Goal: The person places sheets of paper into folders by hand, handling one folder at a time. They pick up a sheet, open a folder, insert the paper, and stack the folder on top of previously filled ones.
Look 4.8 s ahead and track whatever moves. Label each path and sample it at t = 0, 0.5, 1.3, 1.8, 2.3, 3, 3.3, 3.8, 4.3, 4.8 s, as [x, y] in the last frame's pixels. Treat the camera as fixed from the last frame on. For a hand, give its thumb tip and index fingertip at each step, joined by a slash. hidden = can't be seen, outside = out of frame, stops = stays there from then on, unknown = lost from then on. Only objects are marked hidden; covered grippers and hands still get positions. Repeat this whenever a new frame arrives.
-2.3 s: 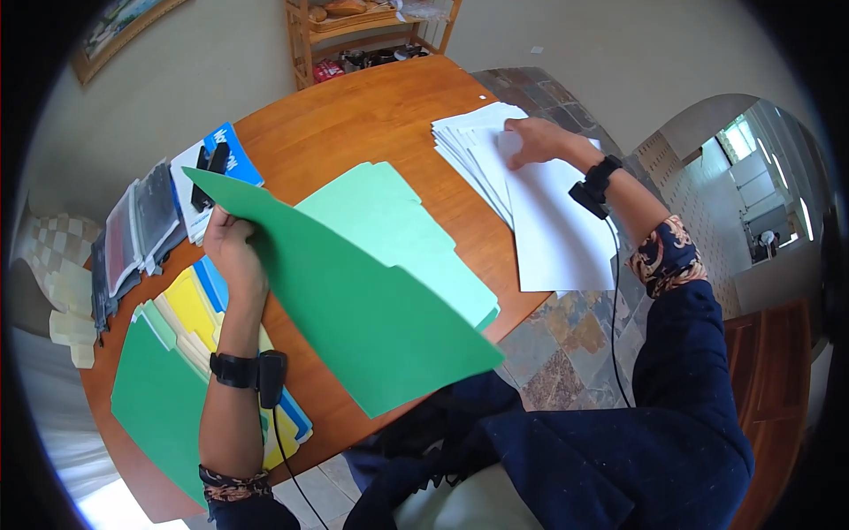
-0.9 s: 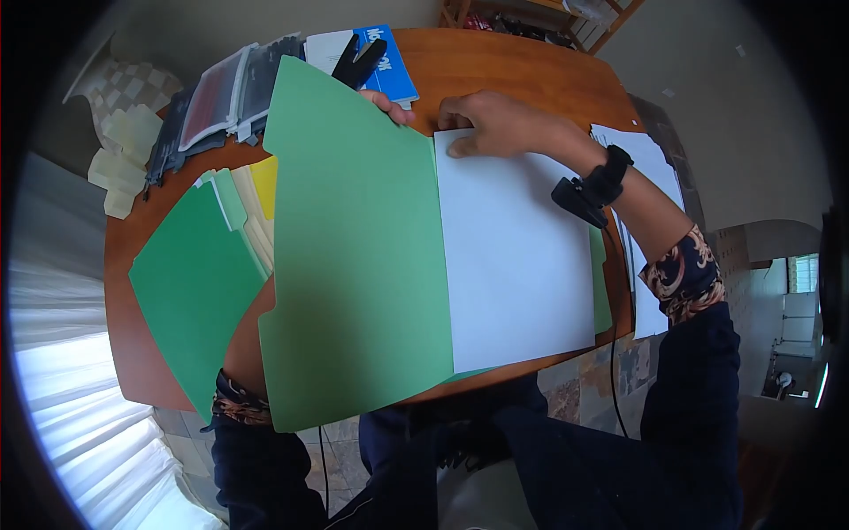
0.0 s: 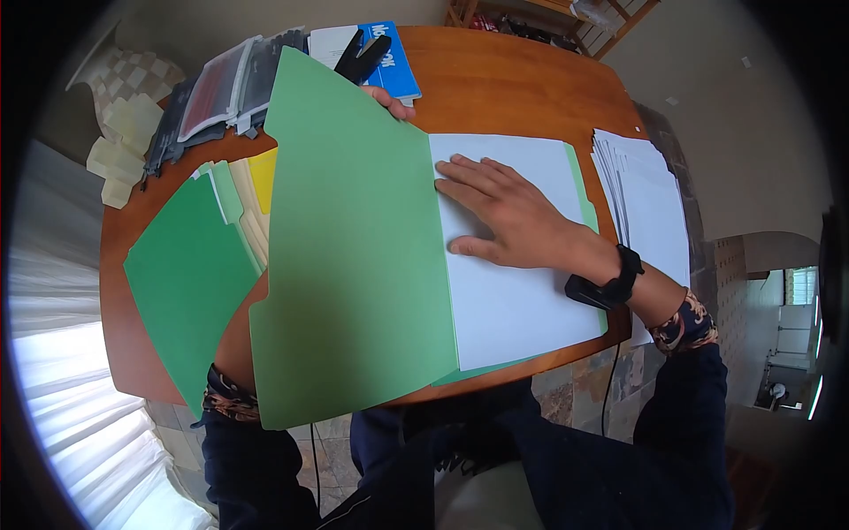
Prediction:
green folder with middle tab: [431, 249] [432, 251] [470, 244] [532, 218] [507, 232] [506, 235] [507, 237] [505, 241] stops
white paper sheet: [520, 252] [521, 251] [512, 232] hidden hidden hidden hidden hidden hidden hidden
left hand: [364, 118]/[389, 106] [375, 143]/[394, 130] [405, 115]/[415, 102] [438, 134]/[431, 107] [418, 128]/[429, 101] [421, 141]/[438, 113] [423, 147]/[440, 116] [421, 149]/[444, 118] stops
right hand: [458, 245]/[447, 181] [456, 240]/[447, 177] [578, 128]/[571, 117] [603, 128]/[578, 140] [566, 169]/[559, 166] [558, 170]/[565, 169] [551, 151]/[556, 144] [541, 133]/[549, 141] [543, 131]/[544, 133] [541, 135]/[542, 138]

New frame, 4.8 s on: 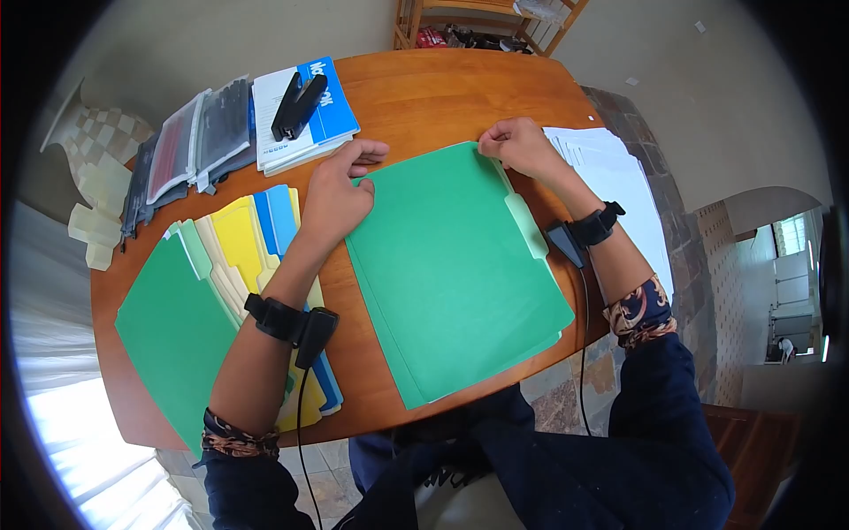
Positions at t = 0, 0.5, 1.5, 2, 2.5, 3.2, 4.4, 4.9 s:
green folder with middle tab: [458, 265] [452, 273] [449, 272] [448, 270] [449, 271] [450, 267] [433, 217] [252, 197]
right hand: [484, 146]/[487, 148] [478, 154]/[478, 152] [507, 183]/[501, 175] [514, 180]/[499, 177] [522, 170]/[504, 175] [522, 162]/[508, 171] [523, 140]/[499, 149] [528, 140]/[501, 151]

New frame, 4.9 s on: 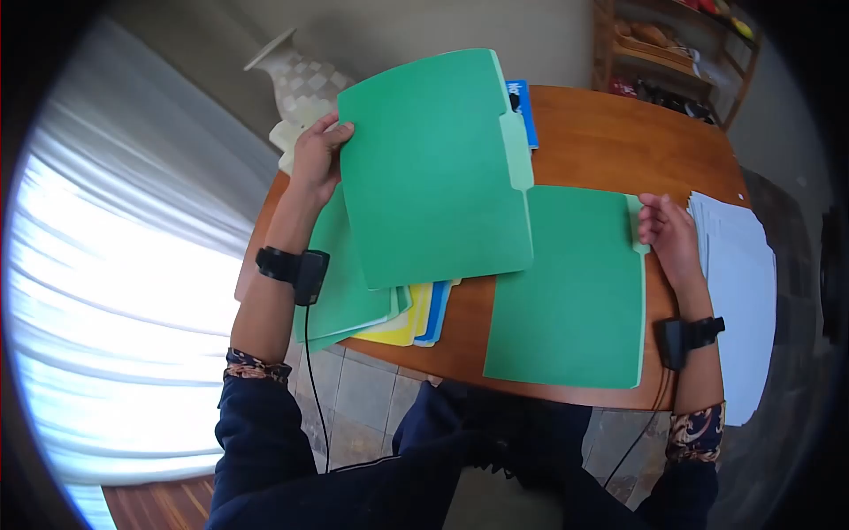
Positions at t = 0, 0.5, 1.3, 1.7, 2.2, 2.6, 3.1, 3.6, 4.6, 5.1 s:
green folder with middle tab: [435, 170] [343, 259] [340, 226] stops
green folder with top tab: [573, 289] [573, 289] [577, 284] [573, 278] [566, 279] [560, 278] [564, 281] [543, 278] [539, 278] [493, 257]
white paper sheet: [740, 305] [740, 305] [740, 305] [740, 305] [740, 305] [740, 305] [741, 330] [737, 338] [711, 310] [592, 273]
left hand: [347, 128]/[349, 114] [286, 224]/[291, 218] [568, 226]/[569, 170] [563, 225]/[570, 173] [559, 220]/[578, 165] [539, 178]/[549, 170] [525, 169]/[540, 161] [515, 142]/[508, 150] [508, 145]/[510, 147] [490, 136]/[502, 145]
right hand: [666, 195]/[642, 200] [661, 195]/[639, 199] [660, 212]/[649, 217] [656, 210]/[643, 214] [653, 211]/[629, 204] [664, 209]/[646, 198] [722, 278]/[725, 238] [719, 283]/[732, 250] [744, 221]/[744, 214] [623, 172]/[616, 173]

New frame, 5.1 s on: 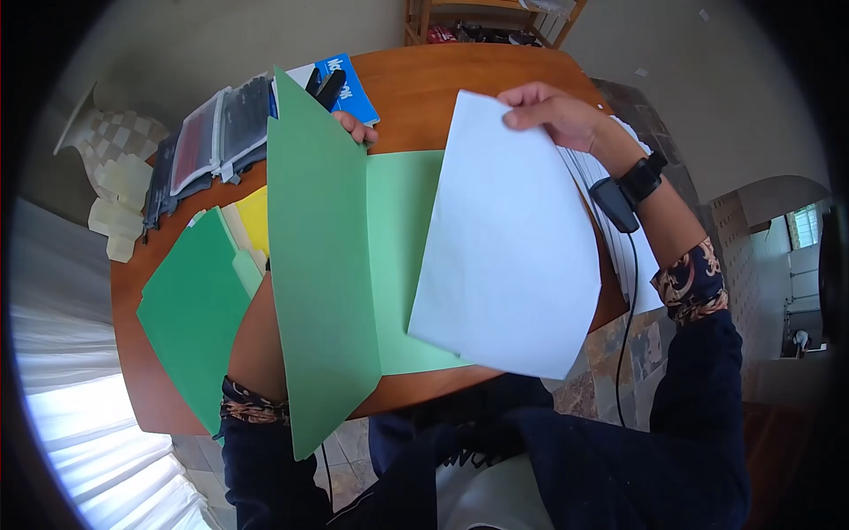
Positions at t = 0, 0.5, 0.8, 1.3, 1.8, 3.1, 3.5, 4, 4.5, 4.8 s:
green folder with top tab: [378, 262] [368, 264] [367, 264] [365, 263] [364, 262] [459, 254] [461, 251] [461, 247] [427, 187] [250, 279]
white paper sheet: [507, 238] [455, 265] [455, 261] [451, 259] [444, 252] hidden hidden hidden hidden hidden
left hand: [332, 126]/[347, 132] [324, 131]/[347, 126] [319, 126]/[343, 126] [318, 134]/[344, 123] [312, 138]/[343, 117] [400, 142]/[401, 128] [387, 129]/[382, 121] [425, 134]/[410, 117] [346, 66]/[337, 50] [137, 207]/[135, 187]
right hand: [503, 122]/[489, 125] [415, 166]/[418, 152] [413, 157]/[416, 144] [417, 156]/[410, 142] [417, 237]/[394, 192] [527, 114]/[519, 127] [517, 161]/[530, 159] [517, 161]/[531, 160] [541, 112]/[532, 127] [541, 111]/[546, 133]

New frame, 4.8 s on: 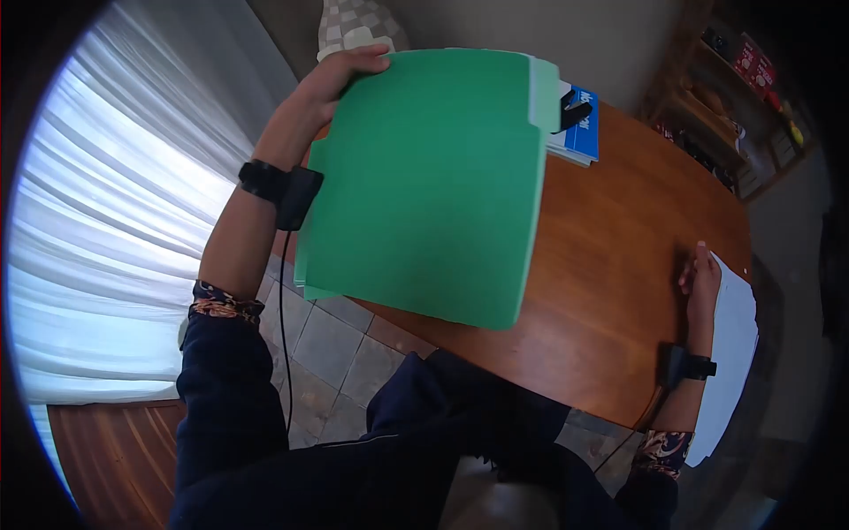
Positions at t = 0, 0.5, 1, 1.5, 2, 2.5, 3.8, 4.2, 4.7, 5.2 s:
green folder with middle tab: [305, 272] [305, 272] [488, 226] [507, 237] [579, 294] [592, 306] hidden hidden hidden hidden
green folder with top tab: [431, 185] [386, 205] [429, 221] [443, 227] [494, 268] [511, 272] [648, 210] [652, 218] [637, 230] [614, 241]
stack of colored folders: [312, 289] [312, 289] [422, 223] [436, 227] [498, 266] [522, 272] [671, 201] [673, 210] [657, 218] [619, 241]
left hand: [398, 72]/[398, 60] [336, 141]/[329, 133] [380, 160]/[373, 158] [411, 154]/[395, 160] [478, 178]/[469, 182] [496, 207]/[498, 198] [601, 162]/[599, 121] [609, 178]/[607, 142] [597, 213]/[599, 182] [583, 217]/[580, 202]
right hand: [701, 242]/[695, 262] [685, 252]/[679, 261] [533, 220]/[538, 213] [554, 253]/[546, 240] [615, 317]/[601, 296] [613, 329]/[603, 306] [712, 273]/[722, 250] [710, 282]/[714, 256] [676, 285]/[680, 263] [665, 276]/[653, 276]

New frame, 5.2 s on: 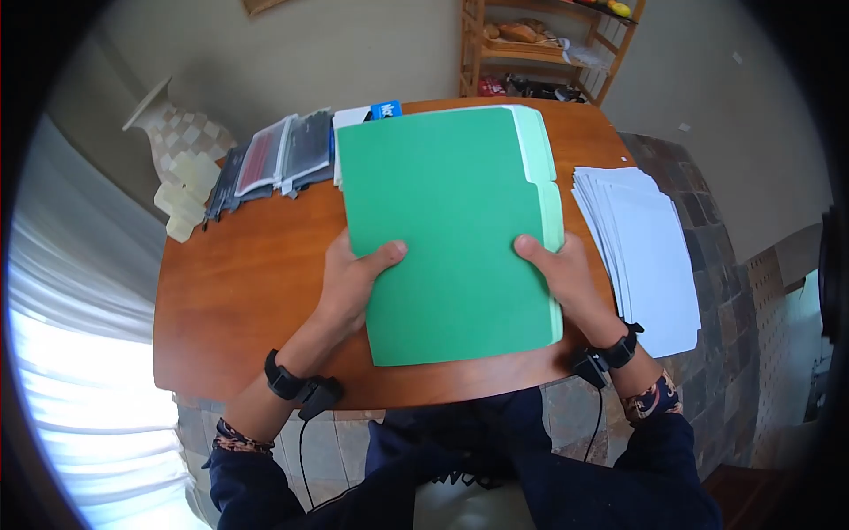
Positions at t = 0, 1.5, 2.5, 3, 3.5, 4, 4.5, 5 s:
green folder with top tab: [451, 238] [469, 278] [468, 278] [468, 278] [468, 278] [468, 278] [463, 276] [460, 272]
stack of colored folders: [451, 238] [467, 280] stops
stack of white paper: [641, 256] [641, 256] [638, 249] [629, 239] stops
left hand: [401, 243]/[396, 227] [383, 290]/[386, 256] [361, 358]/[373, 332] [361, 370]/[374, 351] [419, 250]/[429, 232] [435, 205]/[435, 181] [426, 200]/[431, 180] [395, 193]/[414, 177]
right hand: [520, 238]/[514, 241] [543, 287]/[542, 273] [616, 333]/[637, 285] [613, 311]/[629, 265] [564, 258]/[561, 242] [519, 200]/[513, 208] [520, 204]/[510, 204] [518, 200]/[512, 198]

